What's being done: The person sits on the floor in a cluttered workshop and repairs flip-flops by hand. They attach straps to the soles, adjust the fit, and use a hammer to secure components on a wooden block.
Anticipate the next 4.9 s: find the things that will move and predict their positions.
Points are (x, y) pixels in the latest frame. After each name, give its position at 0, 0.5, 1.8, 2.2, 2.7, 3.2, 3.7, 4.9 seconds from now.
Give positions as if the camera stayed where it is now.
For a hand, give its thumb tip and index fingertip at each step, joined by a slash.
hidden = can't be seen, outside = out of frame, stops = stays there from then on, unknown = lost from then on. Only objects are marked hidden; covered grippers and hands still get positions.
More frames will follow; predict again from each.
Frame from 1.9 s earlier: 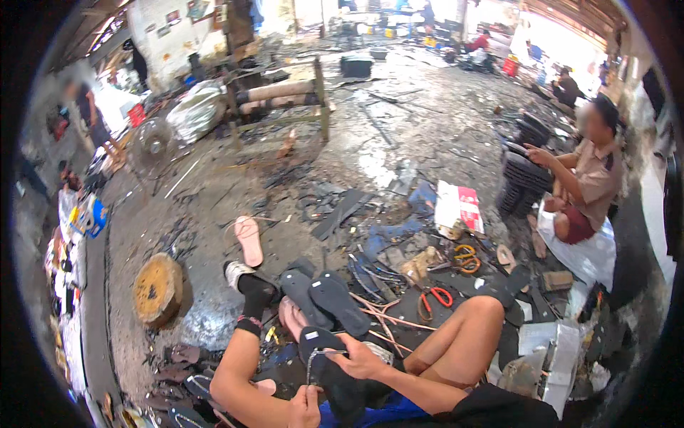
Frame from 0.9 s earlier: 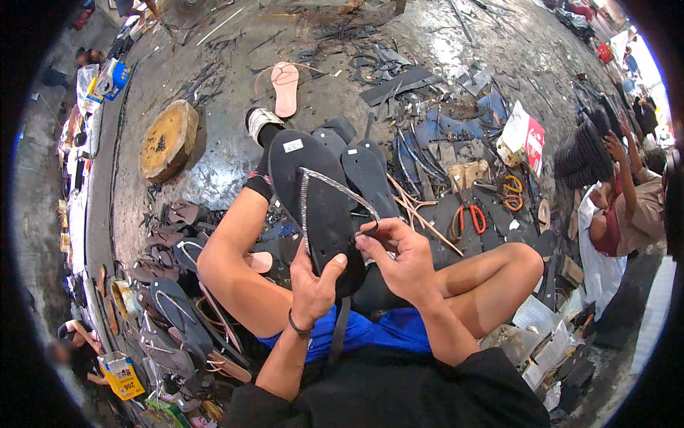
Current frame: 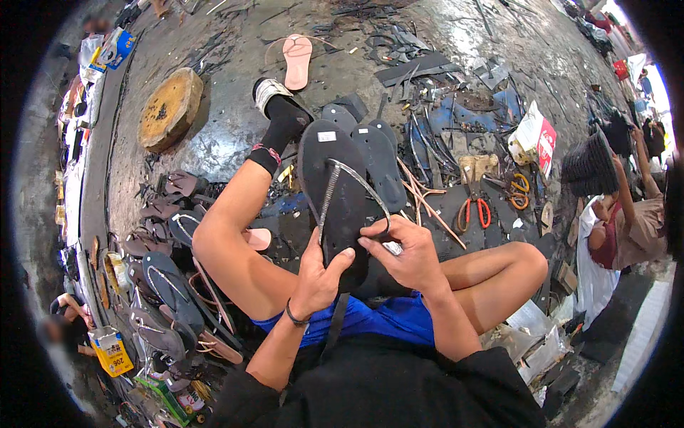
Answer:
black flip-flop sole with white label: (335, 198) (335, 192) (330, 245) (317, 277) (318, 282) (321, 282) (298, 259) (336, 262)
rhinestone flip-flop strap: (338, 165) (332, 162) (379, 239) (350, 315) (348, 328) (351, 327) (361, 324) (337, 214)
left hand: (349, 251)/(344, 224) (349, 247)/(338, 218) (295, 277)/(286, 254) (325, 285)/(316, 268) (335, 299)/(332, 287) (331, 298)/(327, 268) (293, 269)/(303, 251) (330, 284)/(308, 243)
right hand: (367, 242)/(370, 232) (362, 239)/(368, 236) (439, 201)/(424, 195) (351, 278)/(349, 268) (346, 291)/(352, 284) (348, 291)/(348, 280) (354, 278)/(359, 259) (335, 222)/(348, 191)

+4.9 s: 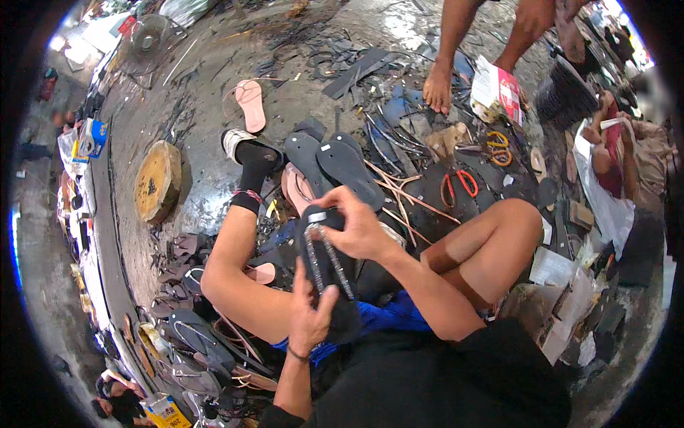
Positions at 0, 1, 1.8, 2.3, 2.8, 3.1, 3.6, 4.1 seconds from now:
black flip-flop sole with white label: (349, 173) (304, 309) (314, 265) (326, 273) (340, 273) (349, 275) (388, 297) (331, 288)
rhinestone flip-flop strap: hidden hidden (318, 262) (329, 278) hidden hidden hidden (315, 277)
small metal strap-inserting tool: hidden hidden hidden hidden (336, 277) (343, 283) (354, 294) hidden
left hand: (328, 294)/(300, 263) (281, 287)/(266, 273) (300, 272)/(285, 260) (315, 288)/(304, 276) (328, 289)/(317, 274) (338, 294)/(331, 275) (355, 322)/(343, 304) (301, 285)/(306, 275)
right hand: (314, 237)/(318, 207) (368, 135)/(369, 122) (307, 268)/(310, 257) (321, 281)/(324, 273) (341, 287)/(343, 278) (348, 286)/(347, 277) (377, 313)/(376, 303) (335, 278)/(343, 255)

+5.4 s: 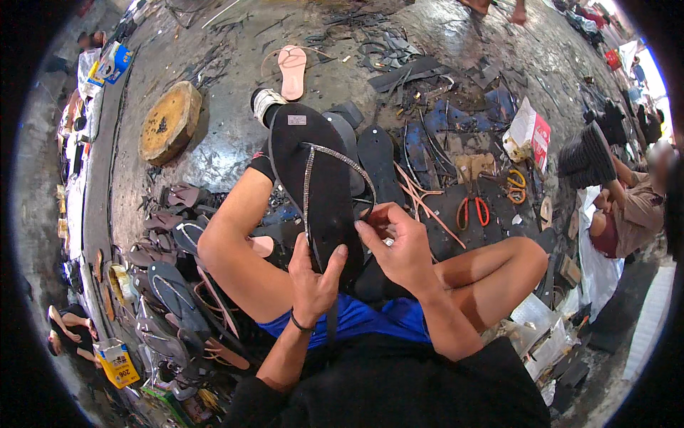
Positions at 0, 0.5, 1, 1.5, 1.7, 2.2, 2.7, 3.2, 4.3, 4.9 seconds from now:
black flip-flop sole with white label: (313, 187) (325, 186) (327, 201) (330, 203) (328, 209) (331, 216) (325, 206) (307, 249) (331, 286) (330, 243)
rhinestone flip-flop strap: (314, 149) (336, 158) (338, 174) (334, 167) (328, 173) (314, 164) (343, 181) (354, 249) (356, 328) (376, 212)
left hand: (342, 246)/(330, 231) (350, 253)/(338, 240) (345, 262)/(335, 246) (339, 260)/(335, 241) (338, 262)/(336, 244) (330, 265)/(331, 241) (322, 269)/(314, 245) (265, 269)/(261, 250) (340, 304)/(334, 274) (334, 271)/(309, 235)
right hand: (360, 227)/(366, 220) (363, 236)/(370, 228) (357, 248)/(361, 241) (349, 249)/(356, 244) (349, 252)/(360, 251) (360, 251)/(351, 244) (364, 240)/(362, 214) (413, 205)/(404, 196) (350, 292)/(357, 284) (373, 244)/(386, 212)

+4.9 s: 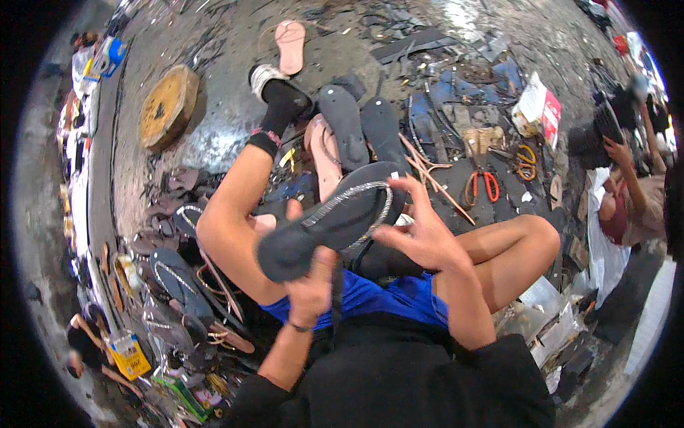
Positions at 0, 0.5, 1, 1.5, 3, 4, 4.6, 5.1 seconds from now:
black flip-flop sole with white label: (331, 219) (376, 217) (170, 343) (169, 312) hidden hidden hidden hidden
black flip-flop sole with round sticker: (383, 131) (383, 131) (374, 131) (282, 215) (328, 246) (341, 245) (342, 248) (366, 287)
rhinestone flip-flop strap: (379, 186) (368, 163) hidden hidden hidden hidden hidden hidden
small metal strap-inserting tool: hidden hidden hidden hidden hidden (358, 245) (357, 259) (355, 272)
left hand: (337, 250)/(309, 212) (342, 266)/(344, 255) (168, 349)/(140, 356) (260, 192)/(242, 174) (331, 262)/(324, 242) (336, 258)/(331, 231) (341, 262)/(336, 239) (357, 303)/(352, 286)
right hand: (377, 220)/(391, 186) (361, 171)/(367, 154) (374, 164)/(386, 140) (376, 102)/(377, 105) (350, 253)/(352, 240) (360, 255)/(363, 242) (359, 261)/(355, 241) (386, 305)/(375, 277)

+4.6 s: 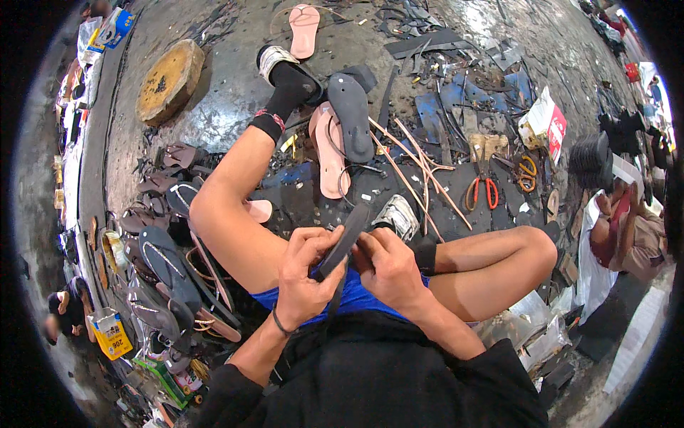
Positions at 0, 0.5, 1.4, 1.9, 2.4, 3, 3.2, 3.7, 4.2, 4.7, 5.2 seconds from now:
black flip-flop sole with round sticker: (342, 242) (363, 283) (343, 283) (362, 343) (360, 344) (344, 276) (361, 228) (341, 184) (307, 153) (323, 154) (328, 158)
rhinestone flip-flop strap: hidden hidden hidden hidden hidden (356, 307) (363, 196) (341, 135) (311, 95) (343, 105) (338, 113)
small metal strap-inserting tool: (358, 254) (356, 268) (346, 274) (372, 356) (370, 361) hidden hidden hidden hidden hidden hidden
left hand: (341, 257)/(339, 232) (356, 301)/(355, 284) (336, 337)/(340, 316) (352, 396)/(358, 376) (352, 398)/(355, 380) (351, 327)/(332, 331) (303, 240)/(303, 246) (356, 247)/(350, 229) (334, 213)/(321, 188) (344, 226)/(329, 196) (345, 234)/(332, 206)
right hand: (359, 256)/(358, 236) (384, 304)/(377, 276) (371, 320)/(363, 300) (403, 383)/(389, 369) (392, 385)/(393, 366) (356, 288)/(372, 243) (367, 206)/(373, 192) (361, 146)/(368, 137) (358, 204)/(359, 199) (359, 203)/(366, 197) (355, 222)/(370, 220)

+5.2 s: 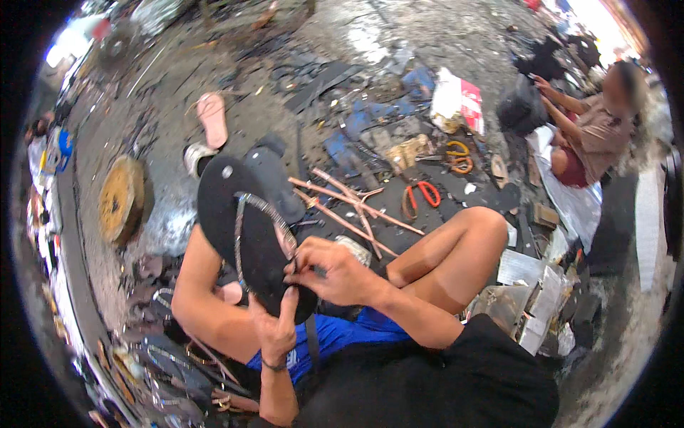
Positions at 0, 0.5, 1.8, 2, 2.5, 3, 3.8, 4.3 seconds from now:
black flip-flop sole with round sticker: (251, 235) (258, 236) (275, 239) (275, 235) (276, 265) (274, 308) (293, 318) (295, 314)
rhinestone flip-flop strap: (243, 198) (256, 194) (261, 184) (267, 182) (317, 238) (319, 340) (332, 348) (335, 346)
left hand: (290, 291)/(271, 272) (297, 291)/(277, 266) (288, 293)/(281, 265) (293, 289)/(278, 262) (254, 309)/(238, 286) (291, 313)/(282, 301) (303, 322)/(290, 294) (304, 322)/(293, 292)
right hand: (291, 279)/(302, 273) (299, 274)/(301, 264) (308, 276)/(295, 269) (308, 267)/(294, 249) (362, 184)/(346, 184) (306, 306)/(302, 295) (311, 309)/(312, 301) (309, 305)/(311, 291)

